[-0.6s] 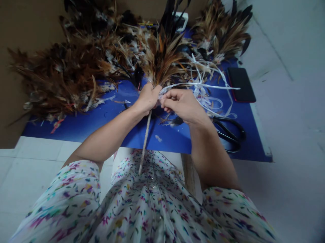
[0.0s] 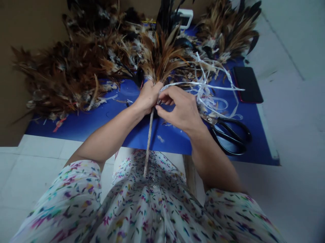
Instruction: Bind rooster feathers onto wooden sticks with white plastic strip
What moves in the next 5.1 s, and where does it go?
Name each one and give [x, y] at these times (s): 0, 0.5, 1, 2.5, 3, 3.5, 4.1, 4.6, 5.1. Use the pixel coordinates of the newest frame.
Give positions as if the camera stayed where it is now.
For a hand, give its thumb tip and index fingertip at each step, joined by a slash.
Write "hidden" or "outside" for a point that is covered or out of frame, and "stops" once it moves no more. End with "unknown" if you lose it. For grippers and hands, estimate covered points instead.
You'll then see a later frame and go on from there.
feather duster on wooden stick: [158, 65] [159, 65] [159, 65] [141, 52] [151, 49] [169, 47] [186, 39] [207, 26] [214, 28]
white plastic strip: [209, 89] [210, 89] [210, 88] [203, 84] [211, 70] [238, 71] [215, 100] [218, 98] [220, 97]
left hand: [166, 81]/[162, 91] [164, 82]/[161, 89] [166, 82]/[161, 87] [150, 74]/[145, 76] [160, 73]/[150, 78] [169, 75]/[165, 81] [182, 72]/[170, 76] [198, 63]/[180, 69] [187, 69]/[185, 70]
right hand: [159, 107]/[159, 103] [164, 102]/[161, 104] [155, 96]/[164, 100] unknown

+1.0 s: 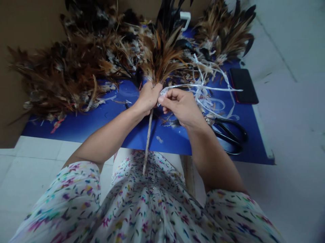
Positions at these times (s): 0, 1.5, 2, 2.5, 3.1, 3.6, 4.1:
feather duster on wooden stick: [158, 66] [140, 53] [150, 50] [168, 49] [183, 41] [204, 29] [211, 31]
white plastic strip: [207, 90] [201, 85] [208, 72] [234, 73] [212, 101] [215, 99] [217, 98]
left hand: [164, 83]/[160, 88] [149, 75]/[143, 77] [158, 74]/[149, 79] [167, 76]/[163, 83] [180, 73]/[168, 78] [195, 65]/[178, 71] [185, 71]/[183, 72]

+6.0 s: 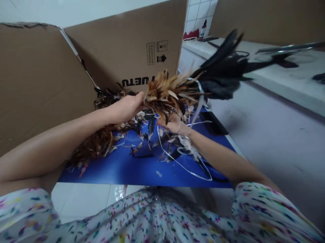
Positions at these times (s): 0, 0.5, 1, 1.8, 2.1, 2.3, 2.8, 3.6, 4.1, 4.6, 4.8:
feather duster on wooden stick: [165, 93] [152, 104] [142, 104] [152, 104] [156, 108] [158, 110] [159, 117] [153, 129] [174, 124] [160, 107] [147, 99]
white plastic strip: hidden [192, 142] [192, 153] [181, 154] [183, 156] [186, 155] [185, 159] [193, 160] [194, 169] [189, 163] [187, 159]
left hand: [145, 108]/[144, 104] [134, 115]/[134, 112] [128, 119]/[128, 117] [144, 120]/[138, 121] unknown

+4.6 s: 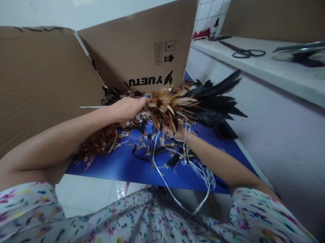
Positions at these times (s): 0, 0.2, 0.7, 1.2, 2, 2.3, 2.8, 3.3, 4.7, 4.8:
feather duster on wooden stick: [165, 106] [152, 97] [159, 104] [160, 116] [159, 121] [163, 122] stops
white plastic strip: [192, 164] [191, 161] [189, 163] [194, 157] [198, 156] [200, 156] [199, 156] [197, 156] [192, 155] [192, 155]
left hand: [142, 110]/[142, 107] [135, 108]/[134, 104] [154, 120]/[145, 121] [159, 129]/[151, 133] [154, 134]/[155, 136] [158, 135]/[158, 138] [160, 141]/[162, 137] [159, 139]/[162, 135] [159, 138]/[155, 133] [160, 139]/[154, 133]
right hand: [155, 127]/[157, 125] [166, 130]/[166, 125] [158, 139]/[157, 126] [156, 135]/[154, 137] [159, 136]/[156, 138] [161, 135]/[159, 137] [160, 135]/[158, 137] [158, 136]/[158, 138] [157, 135]/[162, 143] [157, 135]/[163, 143]

